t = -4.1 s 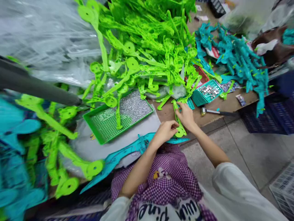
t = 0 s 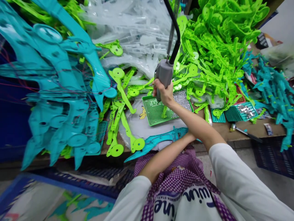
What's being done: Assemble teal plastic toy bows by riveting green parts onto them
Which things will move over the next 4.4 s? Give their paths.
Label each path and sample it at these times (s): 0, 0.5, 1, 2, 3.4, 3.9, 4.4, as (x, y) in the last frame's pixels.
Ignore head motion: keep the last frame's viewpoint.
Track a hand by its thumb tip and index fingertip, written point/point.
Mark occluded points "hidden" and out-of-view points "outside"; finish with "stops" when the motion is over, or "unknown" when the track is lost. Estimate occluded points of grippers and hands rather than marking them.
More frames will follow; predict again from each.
green plastic bow limb: hidden hidden (209, 132) (217, 125) (227, 126) stops
gray electric screwdriver: (163, 77) (164, 78) (241, 63) (236, 91) (252, 101) (252, 97) (234, 92)
right hand: (153, 77)/(154, 85) (153, 78)/(154, 86) (243, 59)/(210, 72) (228, 88)/(219, 90) (259, 106)/(225, 103) (252, 97)/(231, 94) (232, 91)/(218, 92)

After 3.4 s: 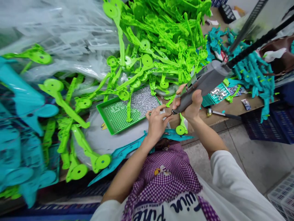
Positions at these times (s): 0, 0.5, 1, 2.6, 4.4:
green plastic bow limb: (182, 122) (182, 122) (182, 122) hidden (176, 127)
gray electric screwdriver: (201, 85) (208, 79) (195, 77) (121, 68) (145, 47)
left hand: (170, 116)/(171, 117) (176, 134)/(182, 124) unknown
right hand: (199, 91)/(176, 94) (203, 80)/(189, 81) (189, 77)/(181, 81) (98, 82)/(113, 90) (128, 60)/(127, 69)

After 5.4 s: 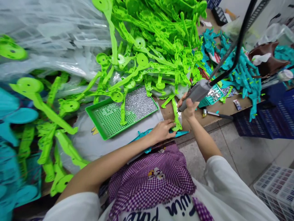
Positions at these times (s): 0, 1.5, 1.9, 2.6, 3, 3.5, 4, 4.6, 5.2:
green plastic bow limb: (177, 116) (174, 106) (174, 107) (175, 108) (176, 121) (178, 117) (178, 116) (178, 125) (177, 118)
gray electric screwdriver: (195, 95) (98, 82) (102, 79) (101, 80) (195, 65) (216, 121) (205, 119) (184, 95) (150, 85)
left hand: (175, 131)/(176, 125) (176, 133)/(177, 128) (177, 134)/(179, 125) (176, 134)/(178, 124) (175, 131)/(176, 123) (175, 131)/(174, 125) (175, 131)/(175, 126) (172, 134)/(173, 124) (2, 135)/outside
right hand: (188, 98)/(182, 99) (62, 92)/(85, 100) (69, 90)/(85, 98) (70, 89)/(87, 98) (171, 86)/(156, 84) (205, 122)/(192, 114) (194, 124)/(184, 119) (177, 113)/(174, 105) (146, 117)/(147, 96)

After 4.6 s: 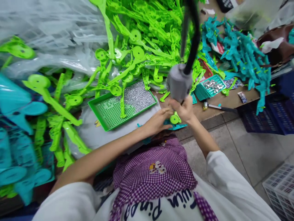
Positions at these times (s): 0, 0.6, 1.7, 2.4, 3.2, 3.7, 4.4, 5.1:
gray electric screwdriver: (179, 86) (137, 80) (29, 41) stops
teal plastic bow body: (146, 140) (146, 140) (142, 136) (141, 136) (138, 136) (140, 136) (138, 140) (142, 134)
left hand: (170, 127)/(171, 117) outside (145, 127)/(147, 127) (136, 134)/(136, 133) (126, 148)/(131, 142) (148, 133)/(153, 125) (151, 134)/(152, 135) (136, 134)/(139, 132)
right hand: (170, 103)/(169, 97) (138, 107)/(140, 87) (146, 121)/(148, 122) (143, 134)/(139, 125) (139, 148)/(136, 143) (138, 147)/(137, 143) (138, 147)/(138, 146) (142, 150)/(139, 146)

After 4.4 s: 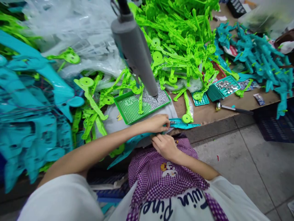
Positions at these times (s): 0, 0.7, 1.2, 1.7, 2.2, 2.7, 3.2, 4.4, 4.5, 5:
teal plastic bow body: (154, 133) (157, 128) (157, 129) (157, 130) (159, 126) (161, 125) (159, 133) (159, 125) (162, 125) (156, 132)
left hand: (165, 129)/(166, 130) (152, 128)/(154, 127) (152, 126)/(155, 125) (150, 126)/(155, 127) (157, 137)/(163, 134) (157, 132)/(163, 128) (158, 128)/(160, 129) unknown
right hand: (153, 140)/(153, 140) (157, 144)/(154, 140) (159, 118)/(158, 120) (160, 118)/(158, 119) (156, 121)/(154, 122) (150, 124)/(147, 127) (152, 130)/(154, 124) (153, 119)/(151, 119) (156, 113)/(152, 113) (158, 137)/(159, 135)

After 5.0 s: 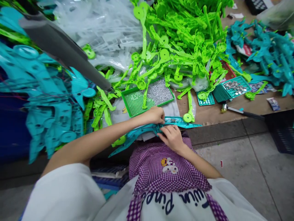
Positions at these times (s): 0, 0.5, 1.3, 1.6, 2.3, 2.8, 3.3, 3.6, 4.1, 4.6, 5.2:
right hand: (159, 133)/(159, 131) (159, 127)/(160, 125) (155, 128)/(153, 129) (167, 122)/(163, 121) (164, 121)/(160, 119) (161, 119)/(161, 120) (161, 119)/(163, 120) (161, 120)/(162, 121) (161, 121)/(162, 121) stops

